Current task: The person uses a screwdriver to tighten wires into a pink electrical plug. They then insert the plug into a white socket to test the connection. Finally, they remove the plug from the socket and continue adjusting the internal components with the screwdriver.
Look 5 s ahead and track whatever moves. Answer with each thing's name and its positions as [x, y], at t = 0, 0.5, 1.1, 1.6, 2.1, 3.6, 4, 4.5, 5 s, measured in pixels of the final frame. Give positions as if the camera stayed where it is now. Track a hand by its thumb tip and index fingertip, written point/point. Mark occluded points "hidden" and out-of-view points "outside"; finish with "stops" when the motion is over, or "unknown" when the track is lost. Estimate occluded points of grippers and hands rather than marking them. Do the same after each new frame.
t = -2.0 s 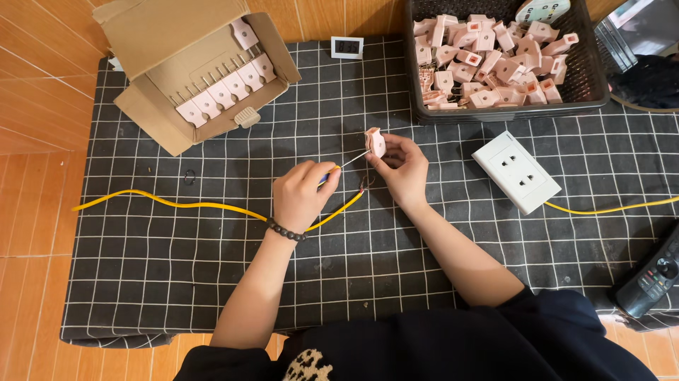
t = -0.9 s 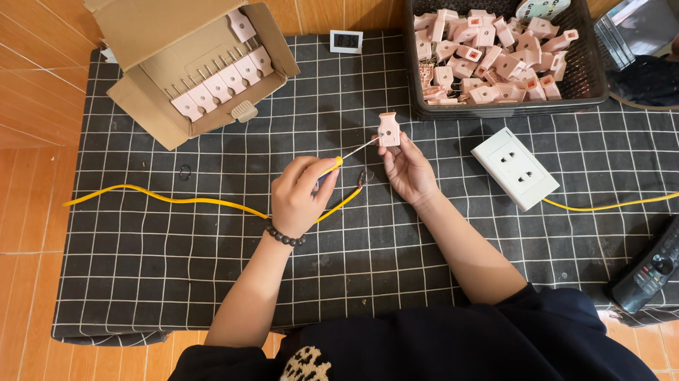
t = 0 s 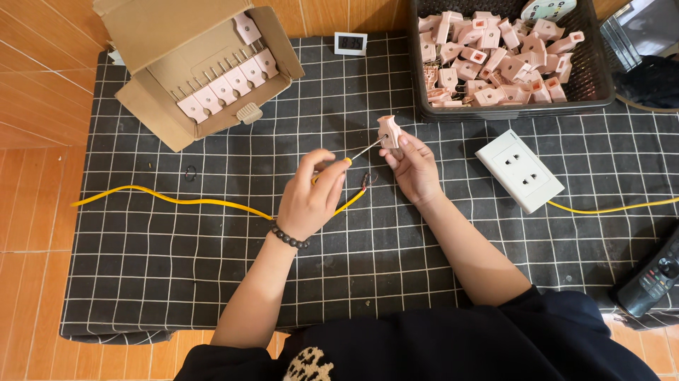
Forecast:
yellow-handled screwdriver: [347, 162] [337, 156] [335, 158] [337, 163] [328, 158] [338, 165] stops
pink plug cover half: [387, 133] [385, 133] [382, 136] [381, 135] [364, 140] stops
left hand: [339, 173]/[344, 167] [331, 163]/[327, 142] [324, 157]/[327, 150] [337, 166]/[335, 159] [328, 162]/[325, 154] [336, 172]/[335, 158] [340, 177]/[340, 163] [340, 176]/[340, 162] [336, 173]/[338, 161]
right hand: [401, 138]/[395, 127] [393, 142]/[395, 126] [386, 146]/[390, 132] [379, 148]/[390, 134] [409, 137]/[409, 133] [397, 143]/[392, 138] stops

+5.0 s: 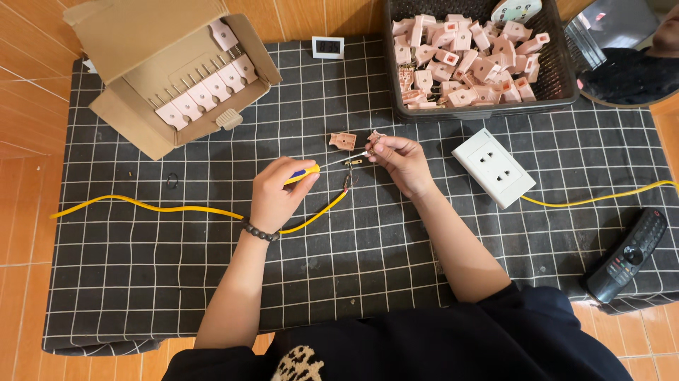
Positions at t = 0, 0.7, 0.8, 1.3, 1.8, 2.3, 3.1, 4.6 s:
yellow-handled screwdriver: [317, 168] [316, 167] [316, 168] [317, 169] [314, 165] [318, 168] [319, 165] [283, 156]
left hand: [315, 173]/[317, 162] [308, 169]/[311, 161] [304, 166]/[308, 162] [312, 176]/[313, 156] [302, 164]/[309, 158] [306, 166]/[313, 158] [312, 171]/[309, 147] [349, 191]/[345, 187]

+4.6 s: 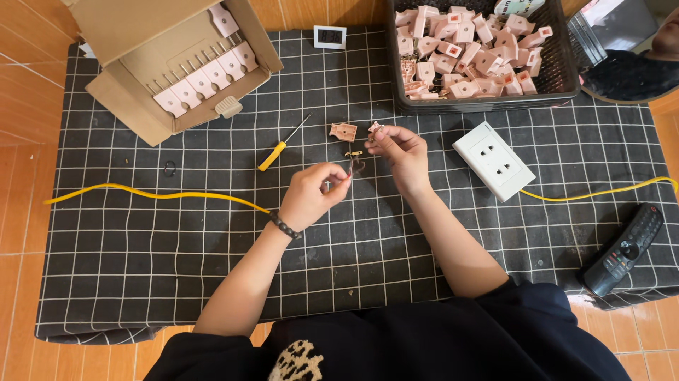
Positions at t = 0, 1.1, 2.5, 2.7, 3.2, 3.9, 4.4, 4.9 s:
yellow-handled screwdriver: [282, 145] [282, 145] [282, 145] [282, 145] [289, 138] [304, 152] [305, 157] [302, 160]
brass plug pin: [372, 139] [351, 157] [349, 155] [349, 157] [353, 155] stops
left hand: [349, 181]/[345, 177] [346, 173]/[346, 171] [344, 173]/[342, 173] [340, 168]/[339, 168] [296, 162]/[292, 139] [303, 158]/[297, 148] [303, 159]/[299, 152] [298, 158]/[296, 155]
right hand: [378, 132]/[376, 132] [355, 158]/[356, 153] [357, 156]/[360, 157] [357, 154]/[361, 155] [360, 151]/[365, 150] stops

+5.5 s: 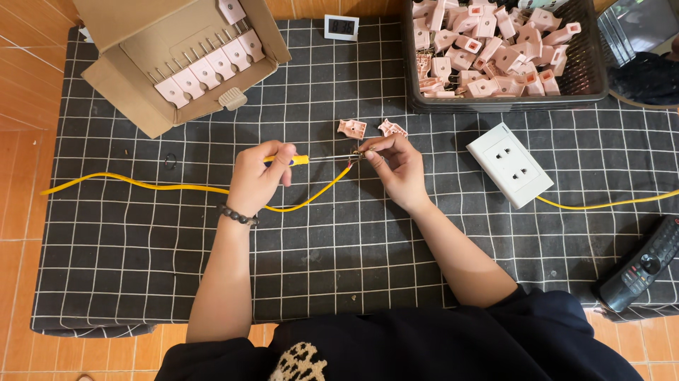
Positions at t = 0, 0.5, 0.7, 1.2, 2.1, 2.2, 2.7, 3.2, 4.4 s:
yellow-handled screwdriver: [306, 160] [309, 157] [309, 160] [311, 158] [312, 160] [313, 160] [315, 161] [315, 159] [287, 139]
brass plug pin: [359, 155] [361, 155] [360, 154] [362, 154] [361, 155] [362, 154] [362, 155] [366, 151] [362, 169]
left hand: [291, 146]/[296, 168] [300, 161]/[310, 137] [295, 154]/[300, 128] [302, 164]/[311, 141] [298, 156]/[301, 128] [303, 165]/[313, 142] [304, 169]/[320, 163] [303, 156]/[310, 137] [280, 148]/[277, 130]

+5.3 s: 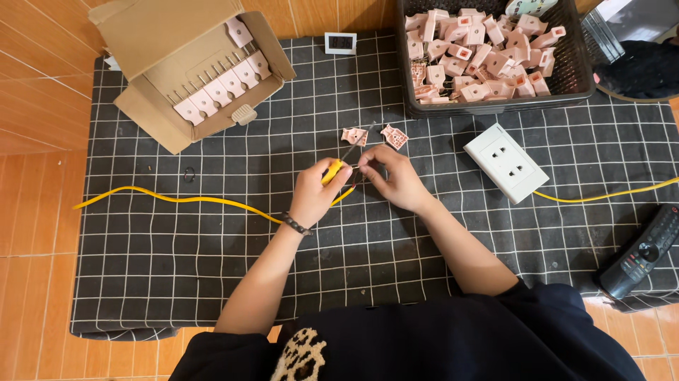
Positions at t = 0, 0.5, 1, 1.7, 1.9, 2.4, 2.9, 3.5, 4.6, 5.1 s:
yellow-handled screwdriver: [339, 163] [341, 164] [320, 157] [328, 164] [329, 165] [328, 166] [328, 164] [324, 168] stops
brass plug pin: [359, 167] [360, 167] [389, 142] [383, 151] [383, 153] [381, 155] [377, 157] stops
left hand: [348, 169]/[347, 164] [351, 170]/[353, 171] [320, 163]/[312, 153] [325, 170]/[326, 159] [325, 171]/[328, 160] [323, 173]/[327, 162] [320, 165]/[323, 158] [315, 163]/[318, 163] [315, 164]/[317, 155] [318, 167]/[319, 155]
right hand: [362, 167]/[361, 165] [357, 169]/[354, 165] [397, 137]/[392, 134] [387, 145]/[382, 139] [386, 145]/[383, 140] [383, 148]/[380, 143] [379, 150]/[379, 145] stops

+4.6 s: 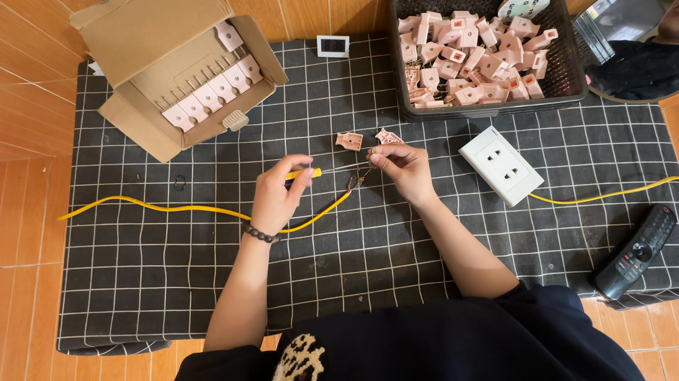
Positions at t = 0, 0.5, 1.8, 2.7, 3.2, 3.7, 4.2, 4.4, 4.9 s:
yellow-handled screwdriver: [318, 173] [319, 174] [280, 158] stops
brass plug pin: [363, 178] [363, 178] [363, 178] [364, 171] [368, 193] [370, 198] [374, 208] [373, 205] [370, 191]
brass plug pin: [370, 158] [370, 158] [378, 149] [380, 147] [371, 156] [360, 178] [357, 181] [357, 180] [356, 172]
left hand: [309, 169]/[311, 160] [313, 172]/[314, 159] [350, 201]/[354, 188] [343, 190]/[352, 177] [348, 190]/[355, 189] [352, 194]/[358, 193] [358, 201]/[362, 201] [356, 200]/[360, 201] [350, 194]/[356, 189]
right hand: [371, 155]/[372, 152] [372, 155]/[373, 151] [382, 142]/[383, 141] [388, 139]/[386, 140] [377, 152]/[374, 152] [365, 175]/[363, 173] [361, 176]/[359, 171] [358, 172]/[357, 170] [360, 163]/[358, 165]

